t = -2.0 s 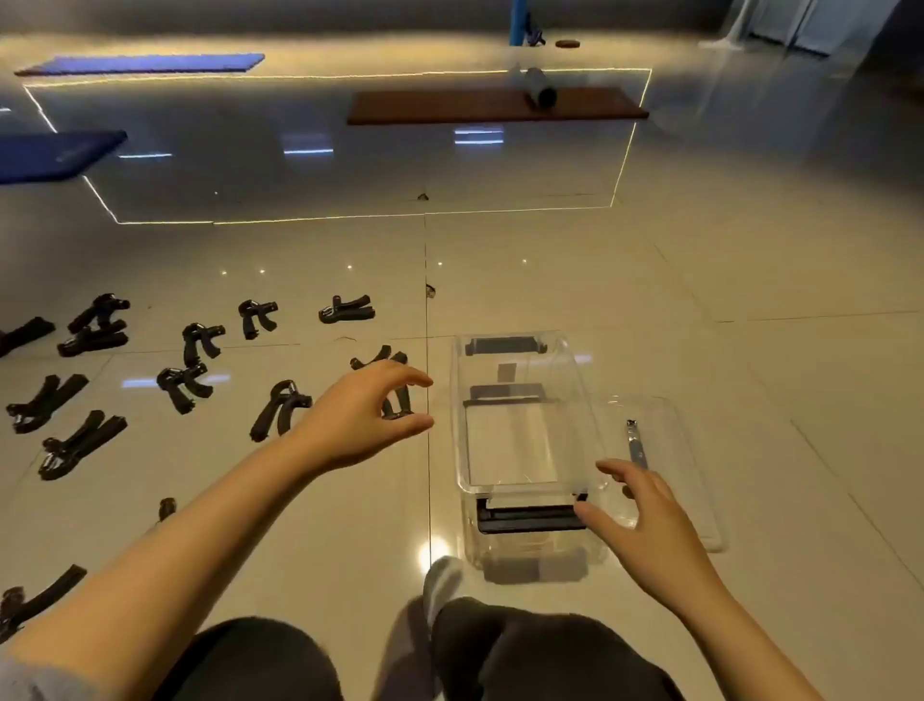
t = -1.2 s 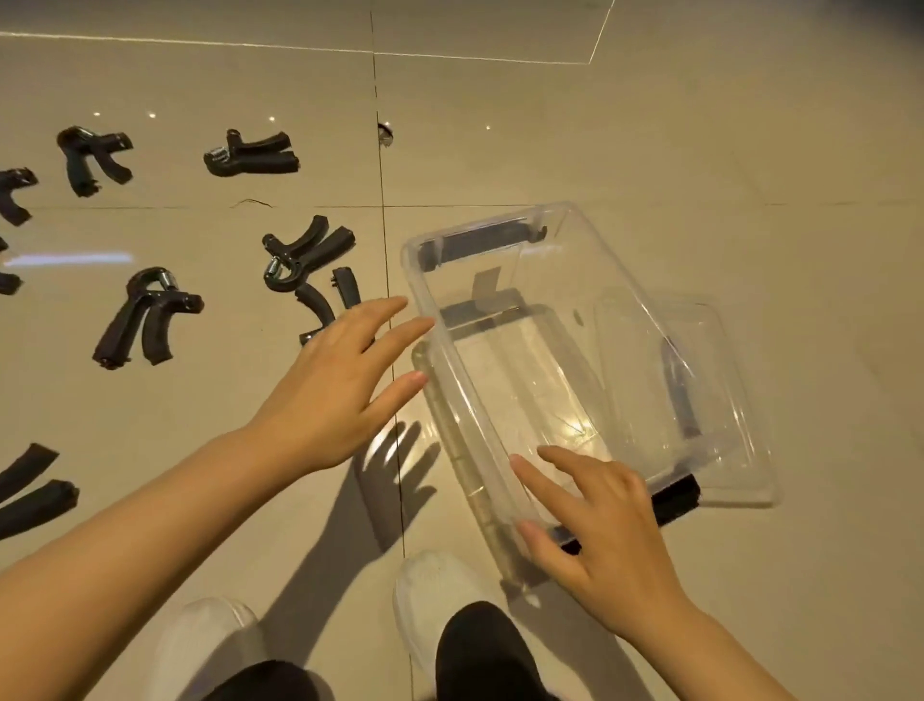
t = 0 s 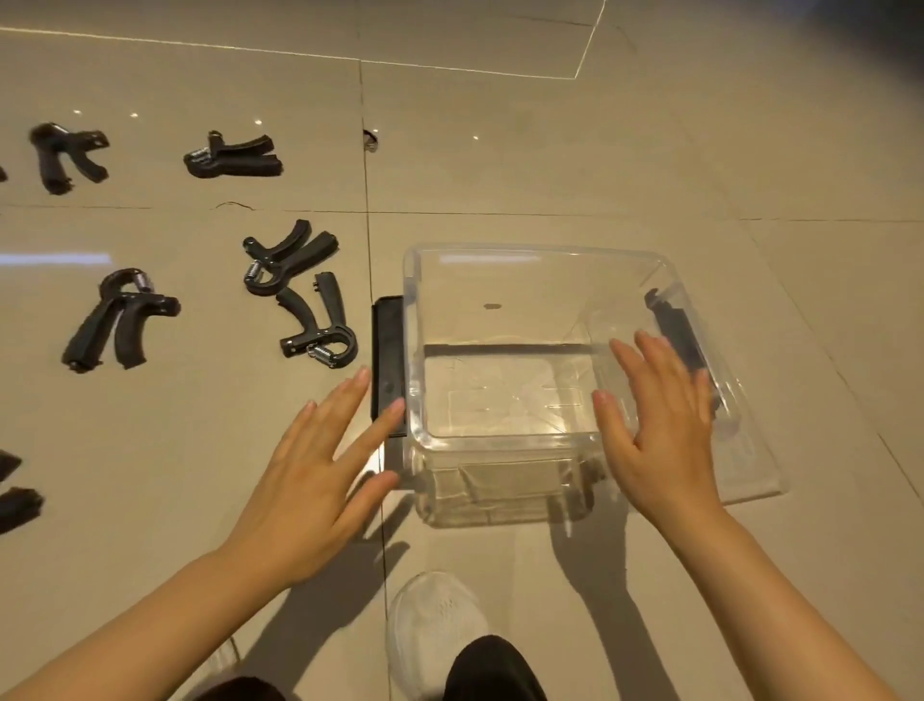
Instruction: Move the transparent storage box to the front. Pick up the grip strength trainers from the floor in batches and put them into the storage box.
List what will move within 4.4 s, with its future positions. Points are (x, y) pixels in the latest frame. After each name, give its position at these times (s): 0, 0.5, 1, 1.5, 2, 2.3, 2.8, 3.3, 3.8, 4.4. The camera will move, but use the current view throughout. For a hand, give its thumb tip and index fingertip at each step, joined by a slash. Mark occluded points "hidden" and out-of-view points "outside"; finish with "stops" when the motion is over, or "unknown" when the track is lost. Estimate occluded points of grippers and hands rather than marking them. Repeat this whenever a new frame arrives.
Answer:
black grip strength trainer: (321, 325) (321, 325) (309, 322) (288, 346) (263, 401) (268, 403) (249, 404) (261, 434) (305, 361) (584, 322)
black grip strength trainer: (121, 315) (121, 315) (121, 315) (120, 323) (145, 368) (147, 373) (166, 452) (173, 486) (224, 405) (448, 304)
left hand: (394, 472)/(399, 400) (152, 473)/(118, 422) (99, 396)/(73, 362) (146, 392)/(107, 343) (151, 454)/(134, 388) (162, 459)/(165, 405) (175, 513)/(164, 513) (178, 546)/(141, 489) (235, 444)/(173, 395) (452, 356)/(433, 290)
right hand: (603, 388)/(608, 340) (295, 383)/(281, 329) (279, 338)/(289, 294) (244, 398)/(256, 352) (301, 385)/(239, 357) (302, 376)/(248, 359) (288, 403)/(247, 373) (282, 465)/(237, 413) (363, 408)/(314, 342) (594, 365)/(594, 297)

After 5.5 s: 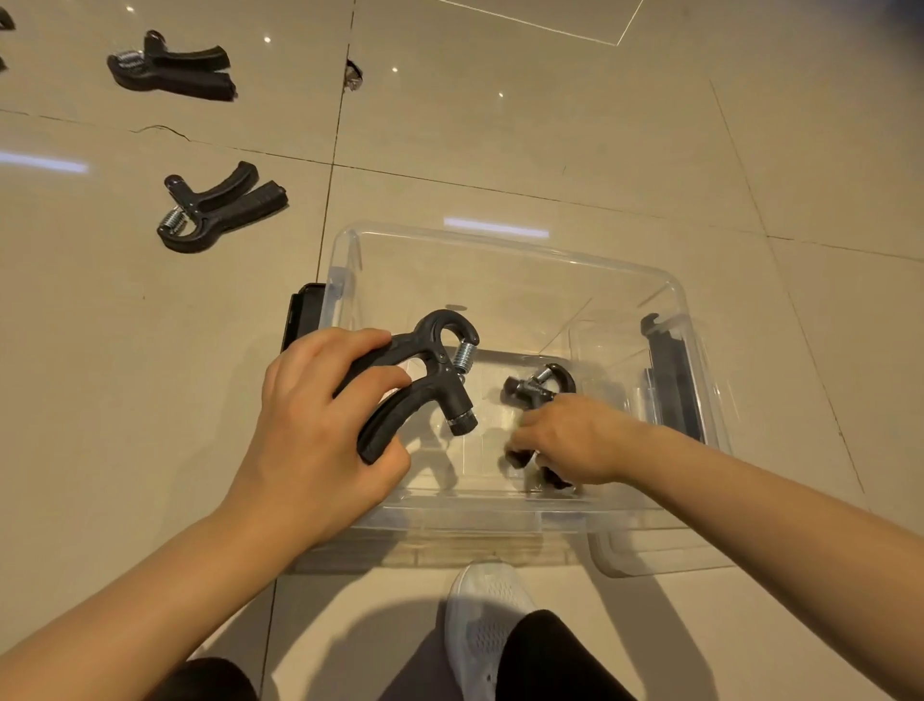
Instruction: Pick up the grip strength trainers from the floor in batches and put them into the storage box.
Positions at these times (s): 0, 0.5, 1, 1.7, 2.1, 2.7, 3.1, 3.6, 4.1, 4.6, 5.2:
black grip strength trainer: (422, 376) (422, 380) (423, 381) (485, 378) (482, 408) (475, 408) (459, 398) stops
left hand: (385, 426)/(397, 380) (389, 425)/(401, 381) (389, 425)/(401, 382) (431, 429)/(399, 337) (436, 432)/(406, 358) (438, 431)/(412, 384) (398, 403)/(397, 346) (26, 526)/(20, 482) outside outside outside
right hand: (539, 453)/(520, 450) (552, 442)/(501, 432) (538, 448)/(504, 429) (518, 390)/(523, 377) (498, 424)/(512, 404) (517, 403)/(494, 397) (494, 406)/(495, 389) (163, 490)/(160, 436) outside outside outside

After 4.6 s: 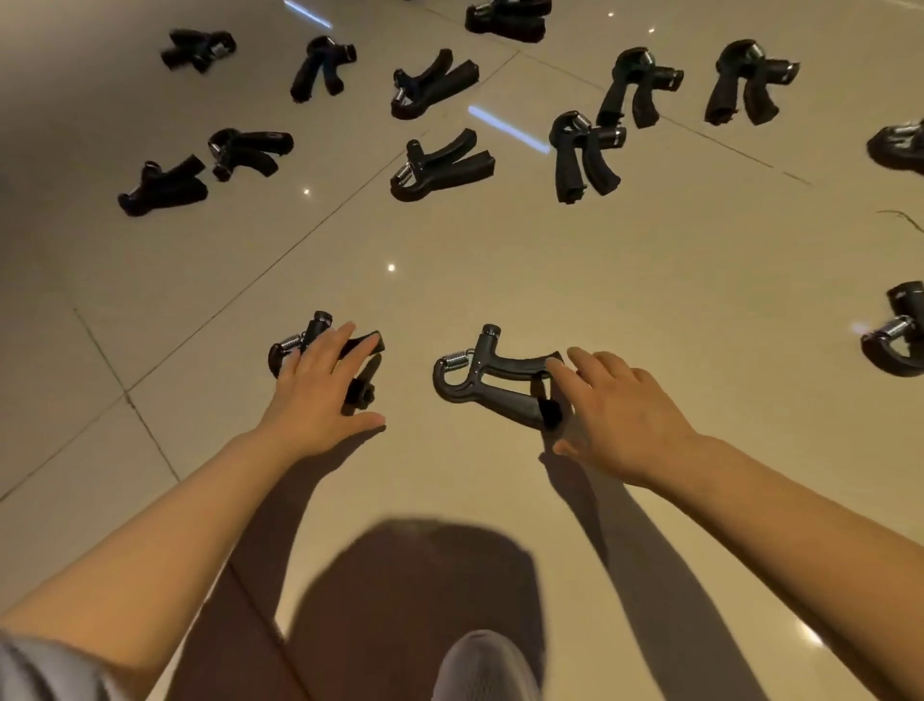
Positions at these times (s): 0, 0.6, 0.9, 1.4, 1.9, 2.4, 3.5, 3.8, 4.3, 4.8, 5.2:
black grip strength trainer: (495, 380) (547, 407) (706, 461) outside hidden outside outside outside outside outside outside
black grip strength trainer: (323, 361) (365, 393) (521, 459) outside hidden outside outside outside outside hidden hidden
left hand: (385, 418)/(370, 332) (405, 467)/(419, 378) (573, 549)/(588, 444) outside unknown
right hand: (543, 441)/(544, 353) (591, 453)/(567, 387) (737, 546)/(711, 427) unknown

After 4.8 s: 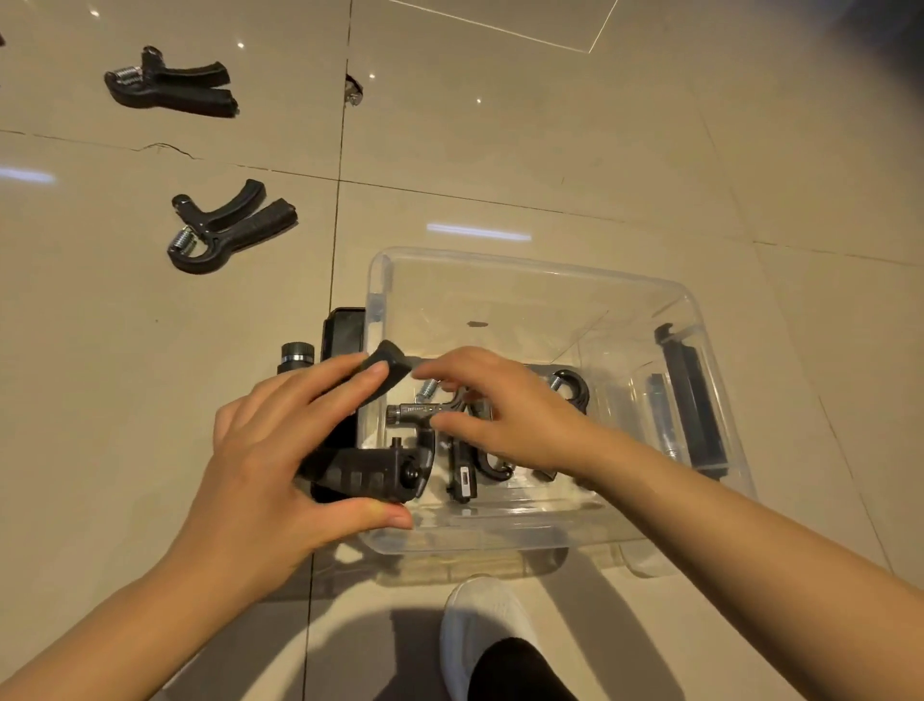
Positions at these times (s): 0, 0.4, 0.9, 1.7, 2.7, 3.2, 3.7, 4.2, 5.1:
black grip strength trainer: (346, 426) (495, 401) (605, 398) (562, 412) (436, 422) (442, 431) (441, 430) (440, 424) hidden
left hand: (419, 519)/(392, 348) (586, 523)/(561, 309) (486, 487)/(482, 393) (481, 477)/(474, 407) (425, 425)/(398, 329) (440, 461)/(424, 352) (429, 448)/(422, 348) (420, 430)/(401, 335) unknown
right hand: (434, 417)/(411, 368) (568, 348)/(555, 289) (614, 418)/(593, 405) (560, 469)/(521, 454) (451, 483)/(426, 485) (456, 470)/(456, 388) (453, 464)/(455, 379) (442, 456)/(459, 366) unknown

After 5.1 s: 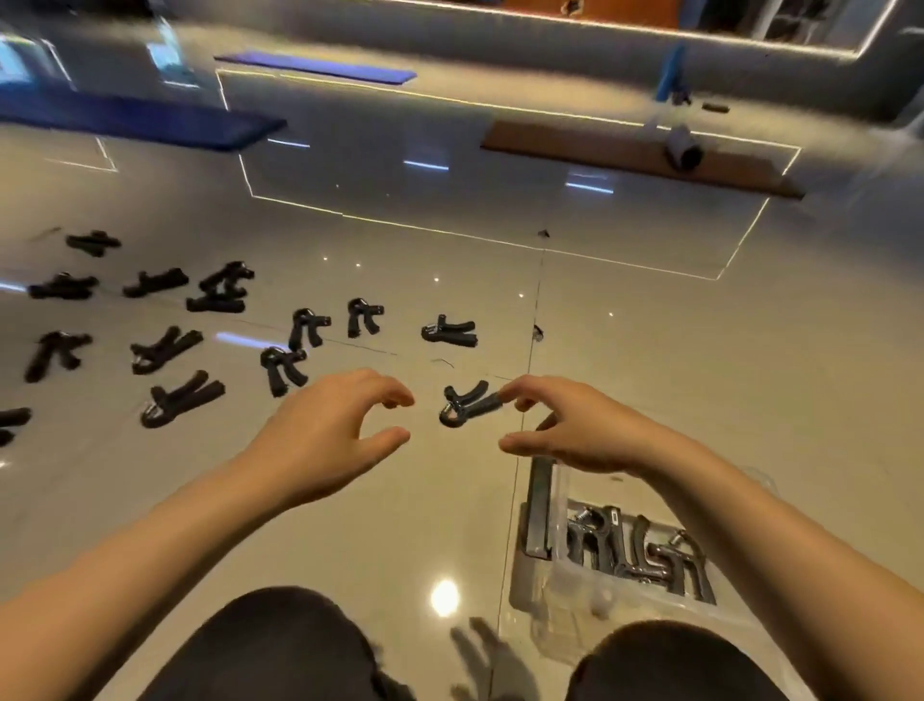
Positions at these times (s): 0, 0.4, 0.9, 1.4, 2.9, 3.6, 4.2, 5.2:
black grip strength trainer: (468, 405) (468, 405) (468, 405) (468, 405) (425, 401) (421, 403) (465, 349) (825, 502)
black grip strength trainer: (283, 369) (283, 369) (283, 369) (283, 369) (322, 381) (351, 372) (384, 318) (609, 455)
left hand: (412, 427)/(418, 394) (289, 393)/(291, 396) (320, 340)/(322, 326) (312, 344)/(315, 328) (332, 401)/(349, 379) (361, 381)/(361, 357) (410, 345)/(393, 275) (673, 472)/(633, 363)
right hand: (497, 438)/(489, 387) (375, 381)/(381, 356) (411, 371)/(424, 351) (432, 369)/(446, 353) (409, 388)/(422, 370) (415, 400)/(418, 372) (445, 351)/(478, 290) (799, 472)/(865, 384)

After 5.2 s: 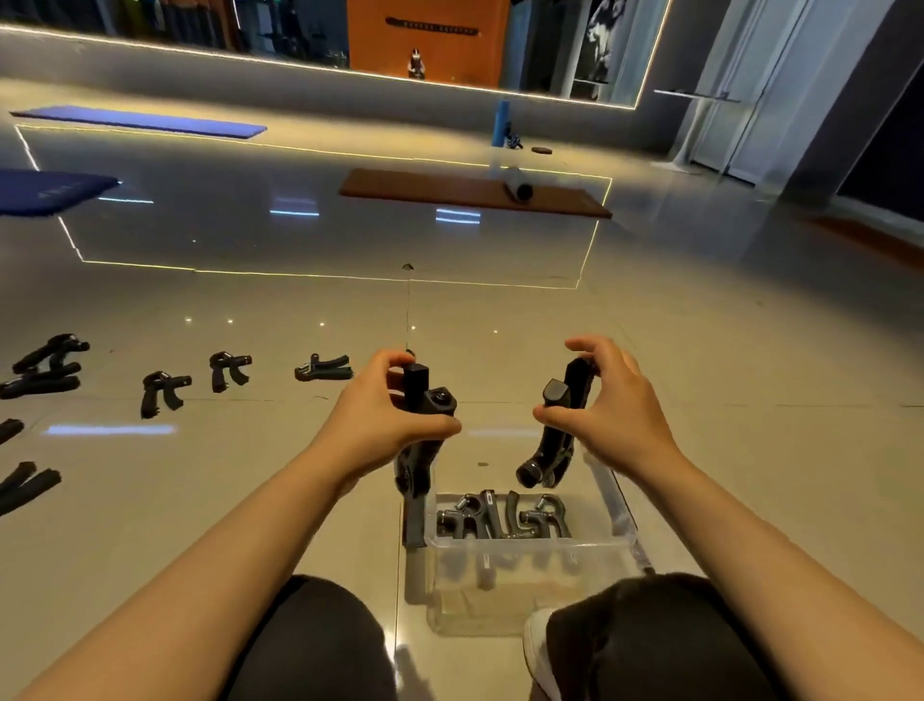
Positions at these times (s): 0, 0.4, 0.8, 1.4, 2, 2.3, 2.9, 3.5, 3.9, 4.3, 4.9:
black grip strength trainer: (557, 422) (591, 459) (552, 486) (554, 488) (550, 494) (546, 506) (545, 510) (545, 510) (529, 466) stops
black grip strength trainer: (420, 426) (507, 447) (476, 477) (479, 489) (478, 489) (478, 488) (478, 488) (478, 486) (481, 488) (493, 482) (506, 511)
left hand: (454, 423)/(422, 353) (522, 475)/(509, 413) (493, 510)/(483, 463) (496, 517)/(481, 476) (493, 521)/(479, 477) (493, 518)/(479, 476) (495, 516)/(478, 474) (497, 514)/(477, 473) (501, 511)/(478, 470) (498, 505)/(478, 456) (475, 507)/(465, 478)
right hand: (536, 405)/(563, 340) (581, 462)/(584, 405) (554, 502)/(561, 470) (559, 498)/(572, 480) (561, 482)/(572, 478) (548, 519)/(562, 519) (539, 552)/(526, 495) (538, 551)/(527, 500) (497, 510)/(478, 496) (501, 490)/(484, 485) (491, 486)/(484, 487)

